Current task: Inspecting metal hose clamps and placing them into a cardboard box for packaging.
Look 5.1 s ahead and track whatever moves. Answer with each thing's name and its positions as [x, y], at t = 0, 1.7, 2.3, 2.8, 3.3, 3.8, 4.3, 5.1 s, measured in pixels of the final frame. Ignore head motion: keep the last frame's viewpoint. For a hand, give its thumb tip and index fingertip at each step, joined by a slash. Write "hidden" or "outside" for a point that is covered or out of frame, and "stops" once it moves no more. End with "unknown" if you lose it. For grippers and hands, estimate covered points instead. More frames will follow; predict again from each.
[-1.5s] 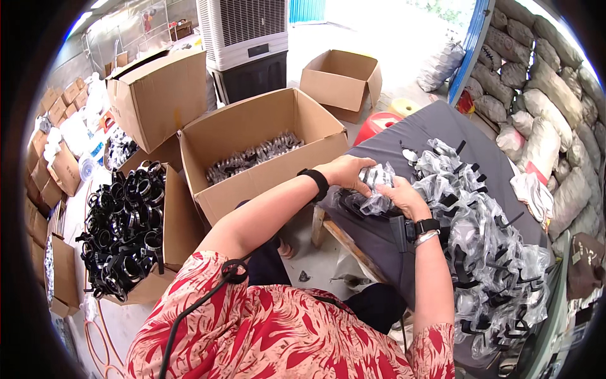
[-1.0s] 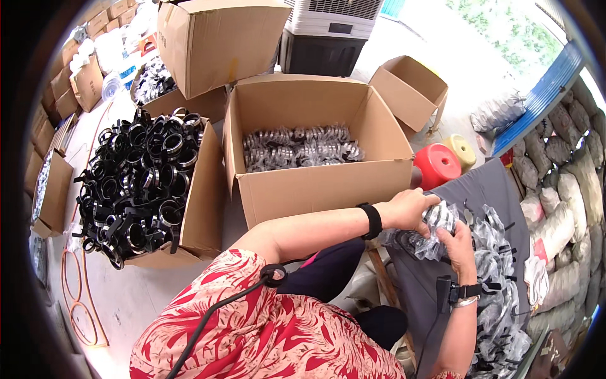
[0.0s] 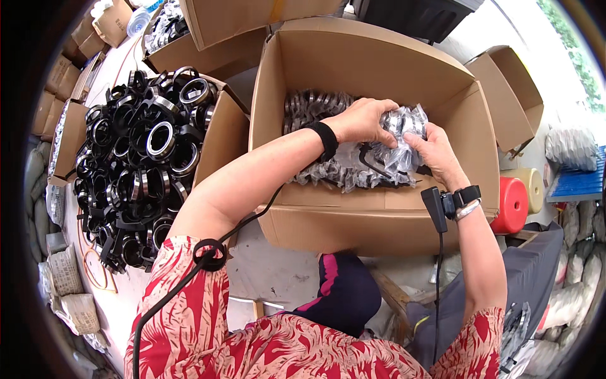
bundle of plastic-wrapped metal hose clamps: [402, 135] [429, 166] [426, 172] [422, 176] [416, 178] stops
left hand: [392, 146]/[396, 110] [422, 170]/[422, 153] [408, 171]/[414, 162] [388, 190]/[398, 168] [388, 188]/[398, 168] [387, 188]/[398, 167] [387, 186]/[398, 168] [386, 183]/[398, 166]
right hand: [405, 135]/[404, 128] [430, 165]/[430, 160] [431, 180]/[433, 174] [425, 176]/[427, 175] [422, 169]/[433, 173] [425, 170]/[431, 170] [424, 173]/[432, 173] [424, 174]/[432, 174]

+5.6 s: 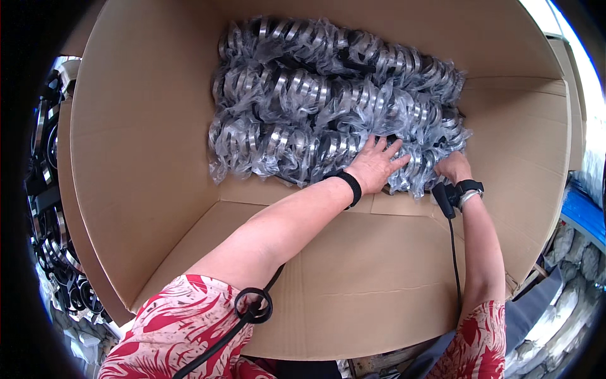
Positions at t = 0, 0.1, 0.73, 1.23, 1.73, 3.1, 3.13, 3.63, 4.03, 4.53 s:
bundle of plastic-wrapped metal hose clamps: [424, 168] [423, 167] [430, 170] [431, 169] [437, 171] [431, 170] [429, 170] [426, 171] [430, 173] [434, 172]
right hand: [441, 169]/[447, 166] [439, 172]/[446, 164] [439, 164]/[441, 155] [447, 188]/[451, 178] [448, 185]/[446, 172] [444, 168]/[444, 168] [446, 167]/[446, 168] [447, 164]/[455, 176] [443, 170]/[448, 183] [430, 187]/[435, 172]

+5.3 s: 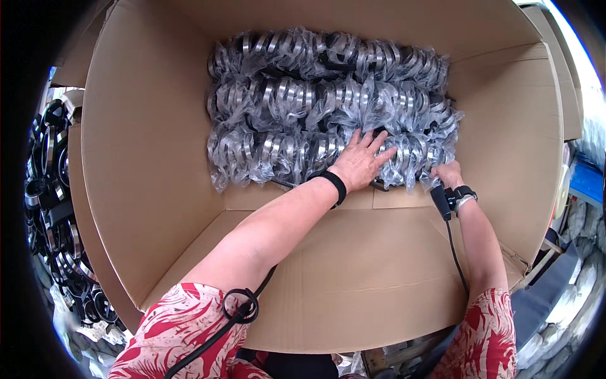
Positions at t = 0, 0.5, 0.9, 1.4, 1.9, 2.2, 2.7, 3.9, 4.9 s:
left hand: [379, 174]/[397, 150] [356, 187]/[378, 173] [354, 186]/[377, 168] [357, 186]/[378, 167] [359, 185]/[378, 167] stops
right hand: [433, 175]/[435, 166] [431, 173]/[433, 159] [430, 173]/[430, 160] [433, 167]/[431, 158] [434, 163]/[433, 155] [436, 165]/[437, 153] [436, 164]/[435, 155] [442, 148]/[442, 140] [454, 119]/[459, 115]

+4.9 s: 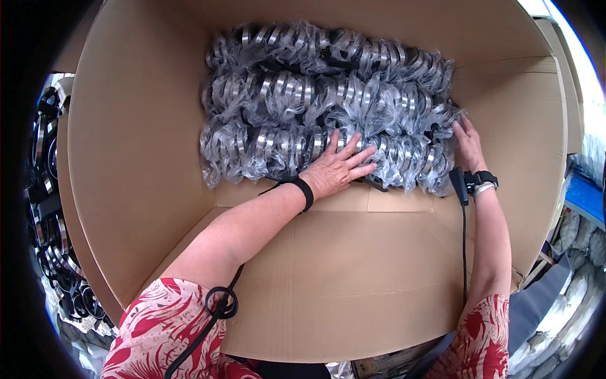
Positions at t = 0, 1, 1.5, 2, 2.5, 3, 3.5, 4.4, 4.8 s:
bundle of plastic-wrapped metal hose clamps: [432, 164] [435, 163] [416, 157] [426, 160] stops
left hand: [349, 179]/[372, 165] [352, 180]/[377, 165] [349, 179]/[374, 164] [349, 177]/[373, 163] [350, 174]/[372, 161] [301, 190]/[320, 187] [303, 180]/[318, 177] [87, 88]/[90, 53] unknown
right hand: [451, 120]/[456, 116] [437, 165]/[445, 157] [424, 168]/[450, 147] [423, 200]/[417, 200] [416, 188]/[411, 184] [376, 214]/[364, 209] [353, 189]/[342, 185] [242, 183]/[233, 167] [244, 184]/[238, 175]

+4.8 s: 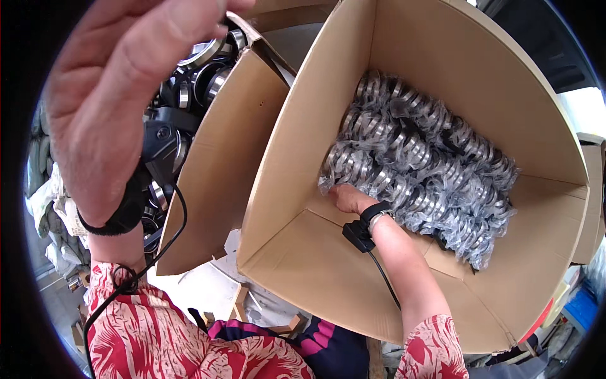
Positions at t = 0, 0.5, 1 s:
left hand: [218, 32]/outside [282, 172]/[317, 136] [290, 129]/[318, 103]

